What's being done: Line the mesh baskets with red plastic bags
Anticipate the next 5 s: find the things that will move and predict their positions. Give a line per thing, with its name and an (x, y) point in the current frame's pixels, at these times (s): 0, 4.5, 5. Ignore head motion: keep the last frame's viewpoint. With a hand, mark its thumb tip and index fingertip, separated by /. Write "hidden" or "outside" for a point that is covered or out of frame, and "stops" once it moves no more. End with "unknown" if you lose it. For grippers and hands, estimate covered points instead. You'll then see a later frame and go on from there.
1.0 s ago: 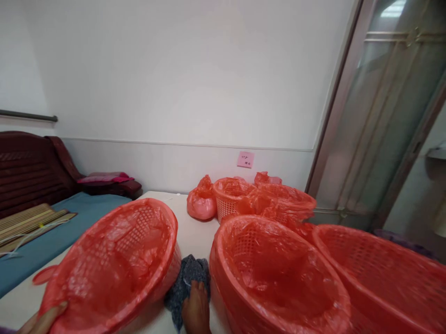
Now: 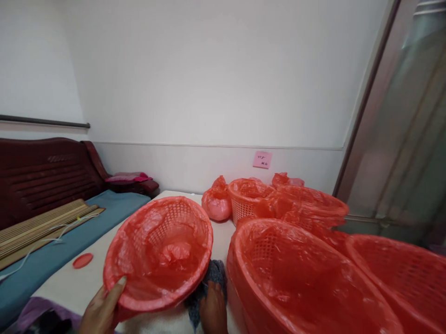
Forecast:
small pink mesh basket with red liner: (160, 255) (180, 231) (182, 230)
left hand: (126, 276)/(130, 272) (164, 231)/(166, 238) (166, 224)/(167, 232)

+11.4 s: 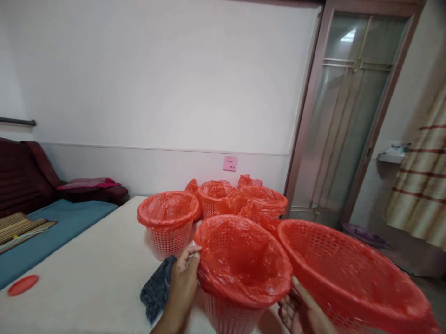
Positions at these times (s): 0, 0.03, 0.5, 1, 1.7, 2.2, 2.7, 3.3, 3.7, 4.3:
left hand: (200, 250)/(202, 249) (202, 250)/(203, 249) (215, 253)/(209, 243) (212, 250)/(205, 240) (211, 253)/(203, 242) (215, 257)/(209, 242) (211, 229)/(208, 219) (206, 231)/(213, 218) (213, 217)/(209, 213) (212, 209)/(214, 212)
right hand: (290, 280)/(286, 286) (289, 281)/(286, 285) (278, 285)/(280, 287) (276, 285)/(278, 289) (291, 267)/(294, 277) (284, 245)/(287, 252) (287, 257)/(281, 247) (283, 249)/(282, 241) (283, 241)/(281, 245) (275, 229)/(274, 236)

